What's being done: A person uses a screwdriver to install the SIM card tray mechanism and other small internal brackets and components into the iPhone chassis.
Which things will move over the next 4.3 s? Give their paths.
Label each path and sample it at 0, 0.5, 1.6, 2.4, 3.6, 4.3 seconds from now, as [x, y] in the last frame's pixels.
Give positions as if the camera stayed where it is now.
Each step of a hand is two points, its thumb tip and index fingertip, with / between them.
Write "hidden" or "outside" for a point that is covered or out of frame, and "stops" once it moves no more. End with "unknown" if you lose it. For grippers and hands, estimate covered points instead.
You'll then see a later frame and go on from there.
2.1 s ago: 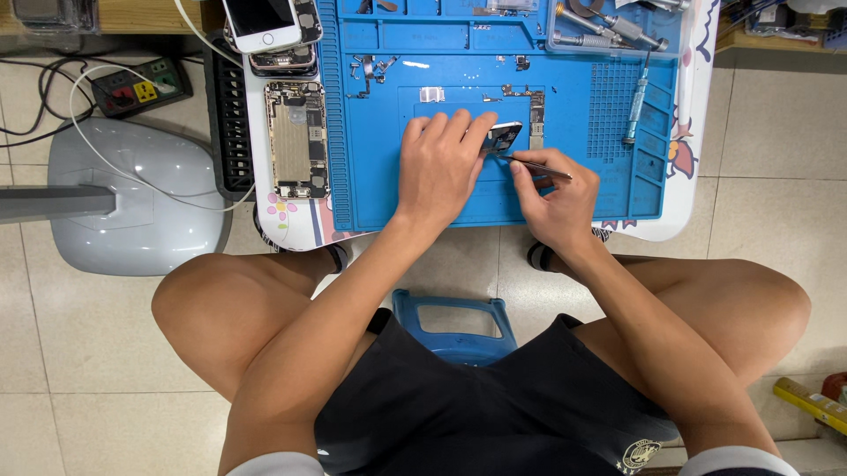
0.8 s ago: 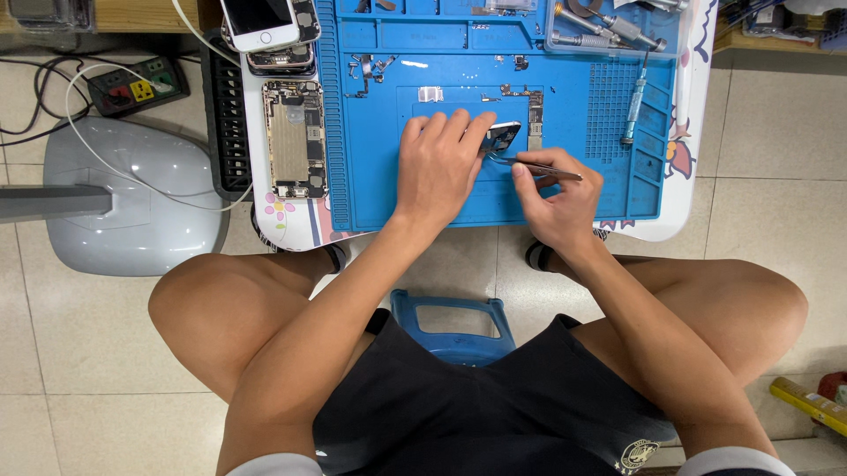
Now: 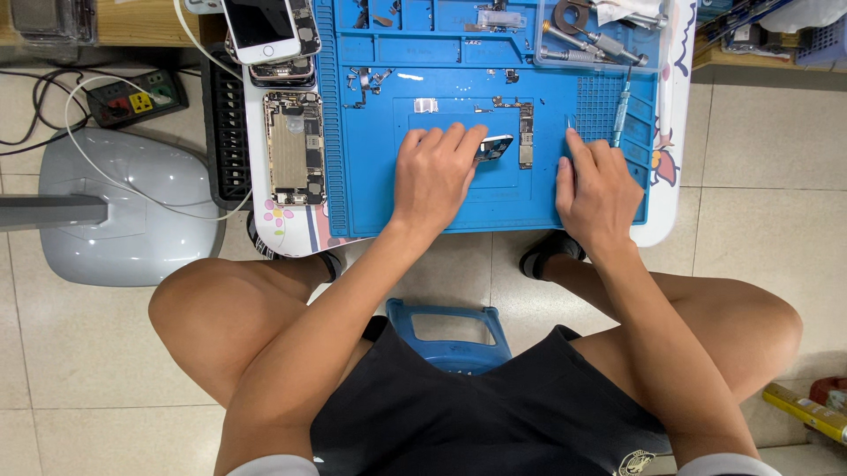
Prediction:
light blue precision screwdriver: [621, 114] [621, 114] [562, 141] [513, 144] [515, 144] [552, 127]
left hand: [472, 161]/[480, 133] [471, 164]/[480, 131] [472, 160]/[480, 129] [470, 156]/[478, 127] [471, 154]/[478, 128] [490, 169]/[490, 112]
right hand: [567, 157]/[569, 132] [578, 145]/[588, 121] [567, 125]/[563, 134] [503, 138]/[510, 141] [504, 135]/[510, 138] [571, 104]/[562, 118]

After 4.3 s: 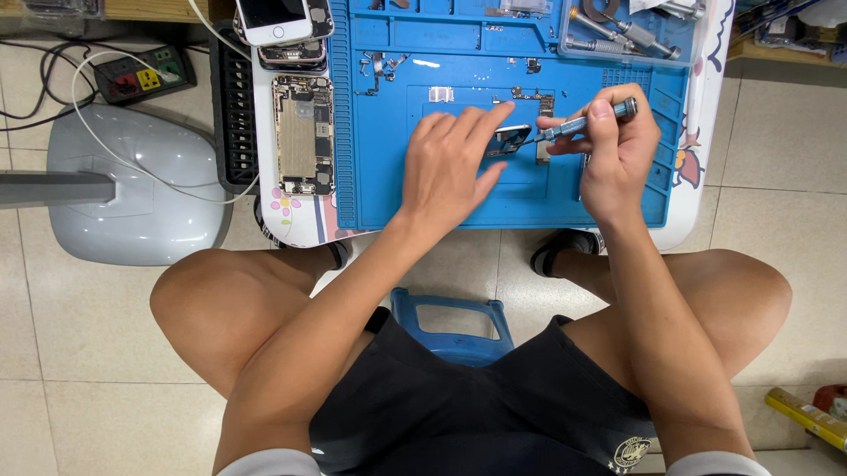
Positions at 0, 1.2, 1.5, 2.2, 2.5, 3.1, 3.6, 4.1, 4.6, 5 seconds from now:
light blue precision screwdriver: [577, 124] [572, 123] [571, 124] [571, 123] [576, 121] [550, 133] [543, 136] stops
left hand: [507, 165]/[511, 105] [511, 148]/[511, 144] [510, 148]/[511, 144] [513, 147]/[510, 143] [513, 155]/[507, 139] [481, 159]/[483, 158] stops
right hand: [599, 101]/[588, 115] [598, 97]/[585, 112] [595, 97]/[585, 112] [593, 97]/[588, 111] [600, 96]/[592, 110] [550, 116]/[552, 130] [545, 119]/[545, 131] stops

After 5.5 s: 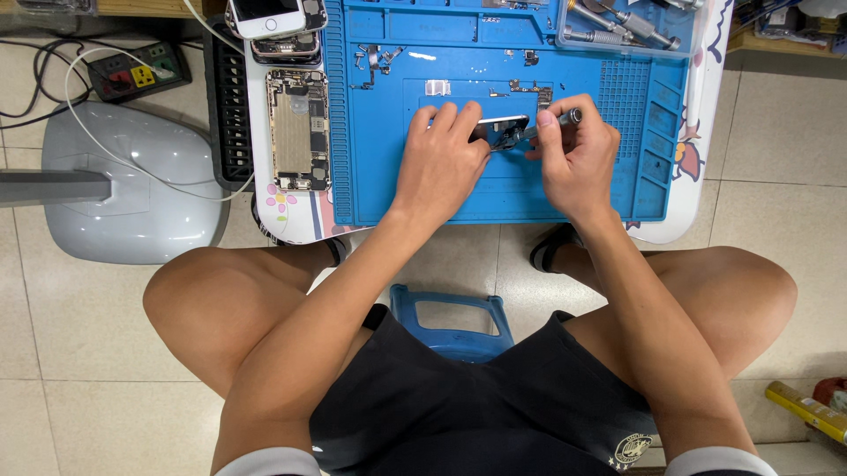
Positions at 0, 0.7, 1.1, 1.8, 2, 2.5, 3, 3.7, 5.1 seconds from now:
light blue precision screwdriver: [541, 127] [539, 128] [541, 127] [521, 120] [521, 118] hidden hidden hidden hidden
right hand: [545, 111]/[543, 124] [540, 112]/[542, 124] [523, 122]/[534, 107] [501, 111]/[515, 114] [516, 107]/[506, 98] stops

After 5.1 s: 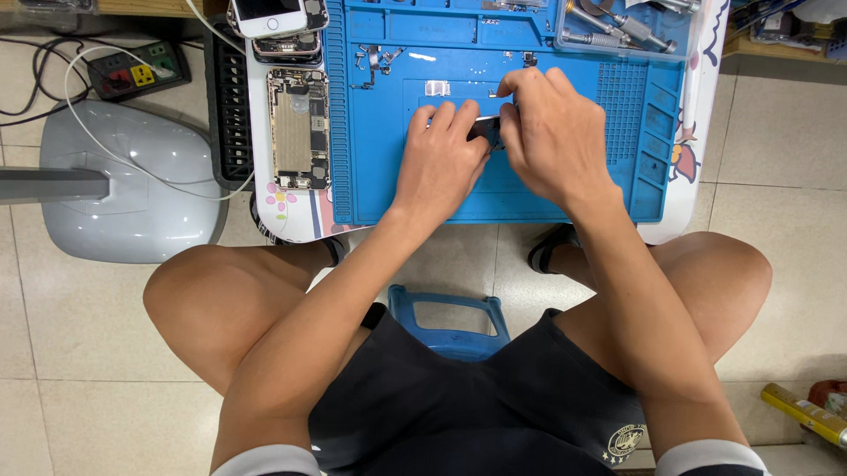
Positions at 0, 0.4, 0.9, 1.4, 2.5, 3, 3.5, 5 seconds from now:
light blue precision screwdriver: hidden hidden [520, 117] hidden hidden hidden hidden [645, 107]
left hand: [478, 140]/[468, 159] [474, 136]/[467, 159] [480, 140]/[471, 154] [478, 139]/[468, 160] [472, 137]/[469, 158] [463, 140]/[472, 149] [458, 140]/[465, 159] [471, 139]/[468, 160]
right hand: [511, 105]/[507, 95] [516, 104]/[505, 97] [502, 100]/[507, 98] [516, 104]/[505, 95] [513, 106]/[504, 96] [496, 105]/[503, 99] [519, 106]/[507, 99] [658, 89]/[667, 103]

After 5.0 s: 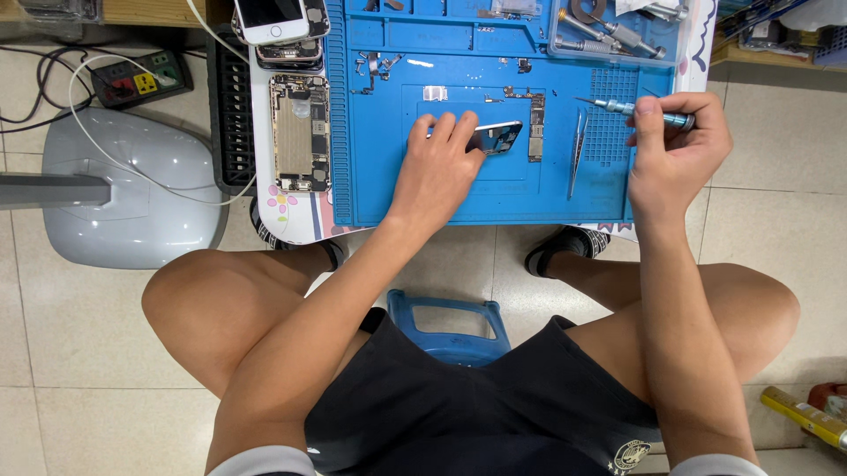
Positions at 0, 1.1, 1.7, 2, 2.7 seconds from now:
curved metal tweezers: [577, 156] [577, 156] [577, 156] [583, 137] [603, 90]
left hand: [468, 144]/[465, 164] [475, 156]/[481, 156] stops
right hand: [646, 94]/[656, 107] [635, 105]/[649, 88] [581, 137]/[593, 134] [582, 142]/[588, 142] [584, 63]/[582, 50]

